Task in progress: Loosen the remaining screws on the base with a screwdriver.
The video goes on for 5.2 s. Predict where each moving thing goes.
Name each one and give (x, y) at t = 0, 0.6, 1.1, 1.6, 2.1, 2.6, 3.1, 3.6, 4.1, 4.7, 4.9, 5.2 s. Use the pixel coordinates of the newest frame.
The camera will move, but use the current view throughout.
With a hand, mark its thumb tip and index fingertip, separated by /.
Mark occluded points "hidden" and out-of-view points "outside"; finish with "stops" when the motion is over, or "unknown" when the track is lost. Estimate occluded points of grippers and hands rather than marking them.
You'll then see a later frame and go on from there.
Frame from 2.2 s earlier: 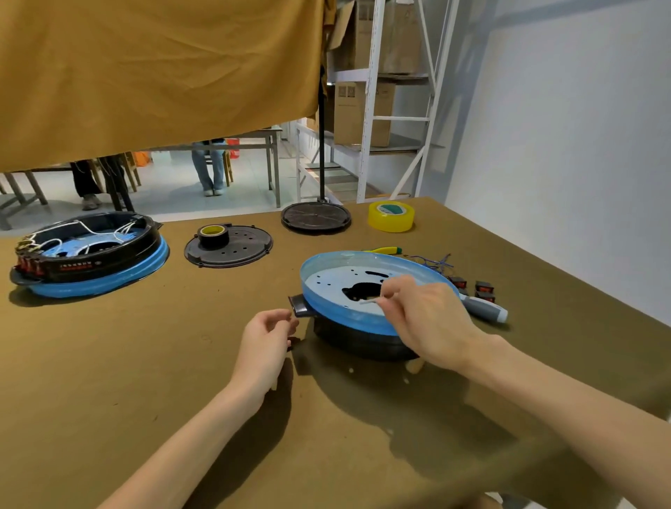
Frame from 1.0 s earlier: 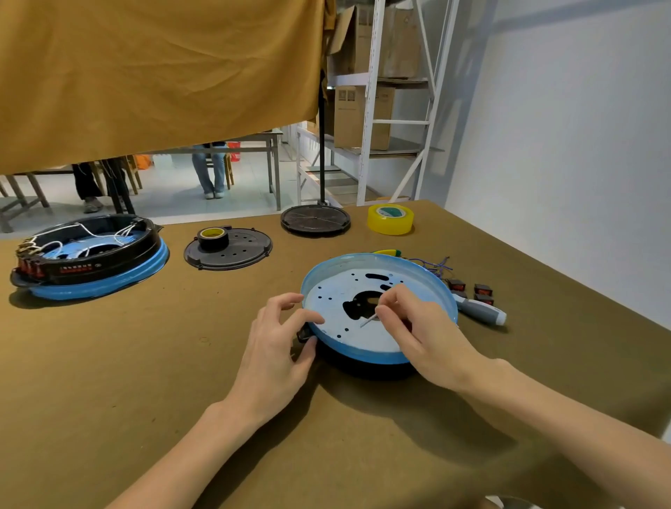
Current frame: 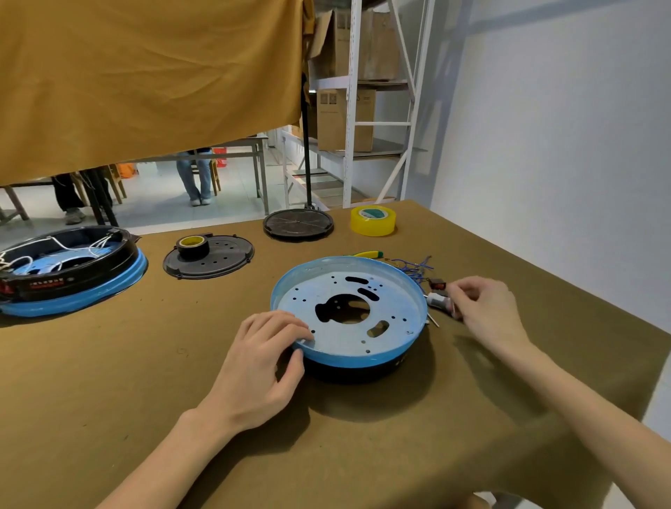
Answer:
round blue and black appliance base: (349, 316) (349, 316) (346, 327) (340, 329) (338, 322) (337, 320) (335, 319) (331, 270) (312, 265) (342, 258) (354, 265) (338, 276)
gray-handled screwdriver: (438, 301) (443, 301) (446, 241) (390, 276) (403, 272) (412, 272) (409, 277) (478, 212) (389, 235) (410, 221) (410, 229) (376, 292)
left hand: (299, 351)/(314, 342) (300, 349)/(310, 342) (306, 338)/(294, 353) (274, 322)/(281, 289) (370, 385)/(366, 378) (382, 371)/(390, 357) (386, 392)/(382, 376) (325, 266)/(323, 272) (307, 237)/(312, 244) (332, 264)/(302, 201) (305, 255)/(285, 249) (300, 304)/(303, 301)
right hand: (450, 287)/(443, 297) (446, 304)/(453, 297) (458, 221)/(460, 236) (397, 241)/(393, 269) (411, 232)/(402, 258) (427, 236)/(414, 257) (425, 246)/(412, 267) (493, 176)/(479, 197) (344, 266)/(344, 194) (359, 259)/(375, 214) (358, 270)/(379, 240) (345, 313)/(365, 284)

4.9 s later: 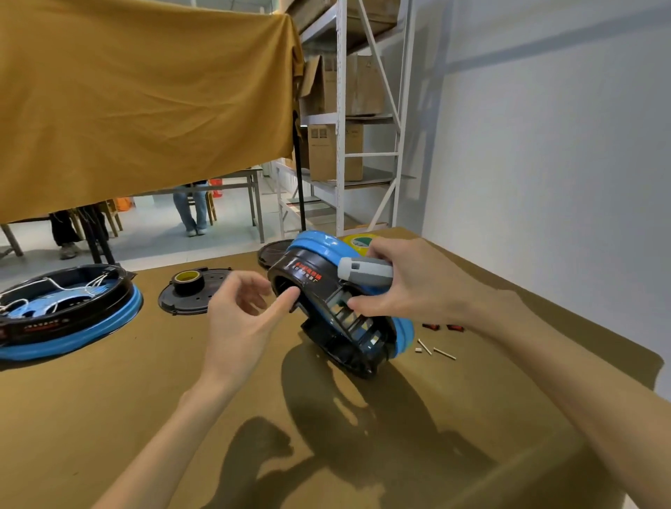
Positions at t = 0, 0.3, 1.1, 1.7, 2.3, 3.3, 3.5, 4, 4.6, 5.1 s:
round blue and black appliance base: (341, 302) (327, 313) (333, 346) (359, 378) stops
gray-handled screwdriver: (386, 274) (361, 331) (350, 329) (307, 280) (298, 297) (297, 299) (294, 302) (277, 300) stops
left hand: (295, 293)/(276, 286) (292, 339)/(296, 335) (291, 358)/(291, 377) (283, 353)/(282, 379) (280, 358)/(284, 384) (281, 358)/(283, 384) (282, 359)/(284, 383) (279, 357)/(283, 381) (280, 360)/(276, 379) (279, 359)/(275, 378)
right hand: (346, 305)/(366, 275) (336, 347)/(354, 318) (318, 346)/(341, 350) (298, 240)/(298, 246) (290, 256)/(289, 256) (290, 260)/(288, 261) (284, 264)/(286, 267) (250, 243)/(270, 243) (287, 222)/(261, 269) (282, 227)/(264, 263)

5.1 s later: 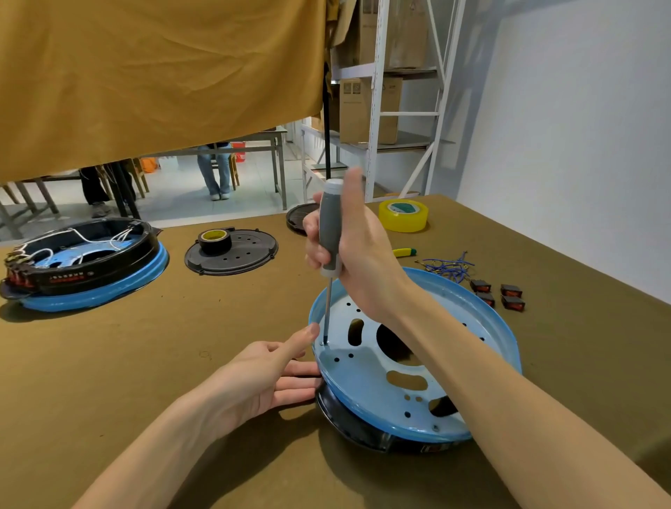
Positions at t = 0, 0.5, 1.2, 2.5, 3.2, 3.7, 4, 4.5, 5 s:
left hand: (321, 330)/(311, 348) (322, 330)/(310, 348) (323, 332)/(304, 343) (325, 340)/(318, 339) (325, 340)/(320, 345) stops
right hand: (337, 168)/(309, 216) (335, 177)/(307, 223) (332, 183)/(305, 215) (354, 170)/(304, 198) (346, 175)/(303, 197) (346, 165)/(305, 202) (346, 169)/(292, 201) (333, 176)/(308, 216) (342, 176)/(291, 204)

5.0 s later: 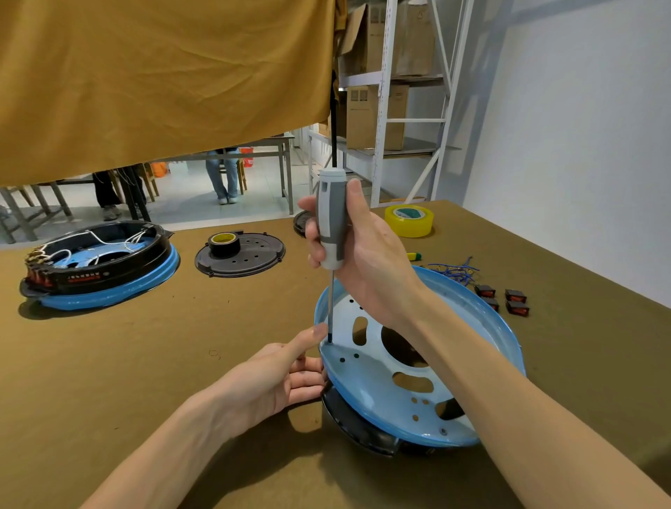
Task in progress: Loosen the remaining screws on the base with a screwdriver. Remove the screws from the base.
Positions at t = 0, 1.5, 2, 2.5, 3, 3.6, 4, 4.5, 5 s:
round blue and black appliance base: (418, 359) (417, 359) (417, 358) (412, 358) (402, 357) (403, 358) (408, 357) stops
gray-handled screwdriver: (332, 255) (336, 254) (336, 254) (437, 194) (494, 306) (522, 326) stops
left hand: (333, 338)/(326, 347) (335, 337)/(329, 351) (333, 334)/(330, 349) (332, 330)/(314, 339) (323, 332)/(309, 340) stops
right hand: (349, 183)/(300, 209) (349, 170)/(310, 192) (329, 180)/(323, 204) (409, 154)/(412, 158) (468, 307)/(472, 297) (359, 294)/(363, 295) (317, 329)/(321, 328) (321, 332)/(313, 334) (313, 334)/(317, 332)

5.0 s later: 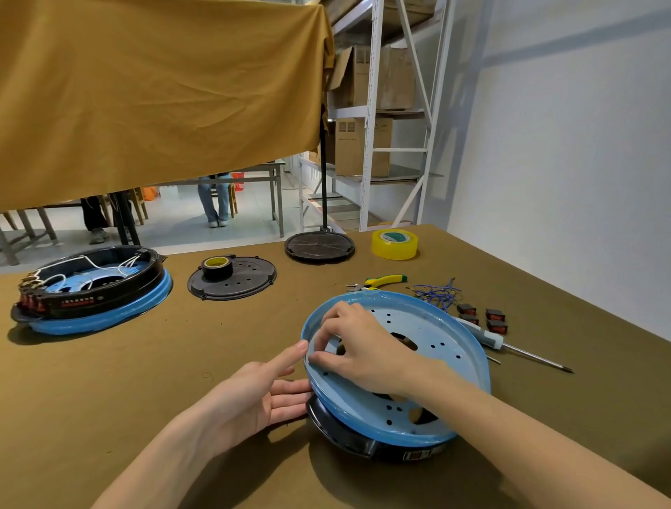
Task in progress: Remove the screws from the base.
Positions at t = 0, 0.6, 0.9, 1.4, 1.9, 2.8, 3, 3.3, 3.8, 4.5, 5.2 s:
round blue and black appliance base: (395, 375) (395, 374) (395, 374) (396, 374) (396, 374) (385, 369) (380, 366) (382, 365) (381, 362) (374, 370) (374, 370)
long silver screw: (311, 356) (312, 355) (314, 356) (312, 354) (313, 355) (443, 298) hidden hidden hidden (507, 352) (507, 352)
left hand: (313, 350)/(299, 364) (313, 351)/(299, 363) (312, 350)/(299, 365) (313, 351)/(299, 364) (313, 352)/(299, 366) (304, 338)/(289, 356) (301, 337)/(286, 357) (301, 342)/(298, 368) (296, 388)/(305, 364) (289, 326)/(290, 318) (327, 367)/(343, 364)
right hand: (305, 354)/(309, 351) (309, 354)/(306, 354) (311, 354)/(304, 355) (306, 355)/(307, 353) (306, 357)/(305, 349) (442, 288)/(436, 292) (475, 325)/(469, 326) (469, 344)/(465, 343) (400, 333)/(400, 351) (340, 344)/(334, 349) (413, 303)/(405, 307)

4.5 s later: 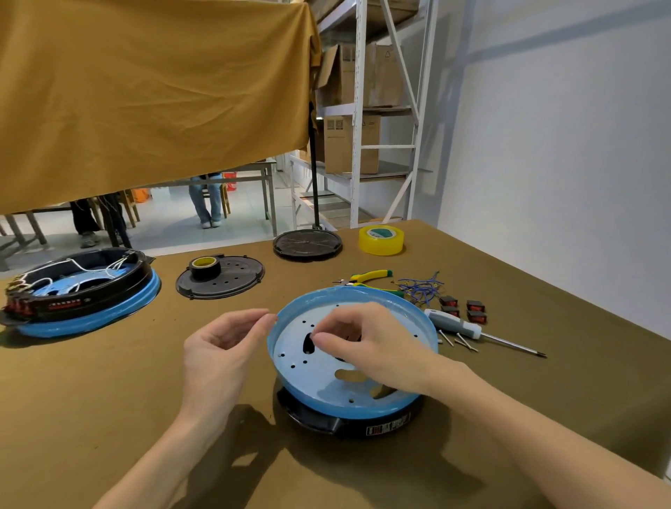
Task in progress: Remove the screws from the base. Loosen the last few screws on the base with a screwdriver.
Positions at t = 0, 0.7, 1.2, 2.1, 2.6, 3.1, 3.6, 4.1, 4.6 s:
round blue and black appliance base: (352, 360) (352, 360) (352, 359) (353, 359) (335, 351) (340, 350) (343, 354) (339, 351) (344, 348)
gray-handled screwdriver: (477, 333) (477, 333) (477, 333) (420, 284) (419, 298) (416, 296) (413, 305) (398, 292) (422, 265)
left hand: (268, 321)/(269, 313) (306, 359)/(323, 356) (298, 356)/(318, 372) (343, 417)/(333, 391) (313, 398)/(300, 375) (333, 420)/(316, 380) (338, 397)/(321, 393) (411, 393)/(411, 374) (405, 393)/(413, 367)
right hand: (317, 336)/(312, 341) (388, 295)/(381, 300) (441, 342)/(439, 338) (400, 287)/(408, 270) (396, 303)/(409, 290) (396, 305)/(402, 295) (392, 317)/(406, 308) (391, 305)/(390, 301) (408, 202)/(396, 228)

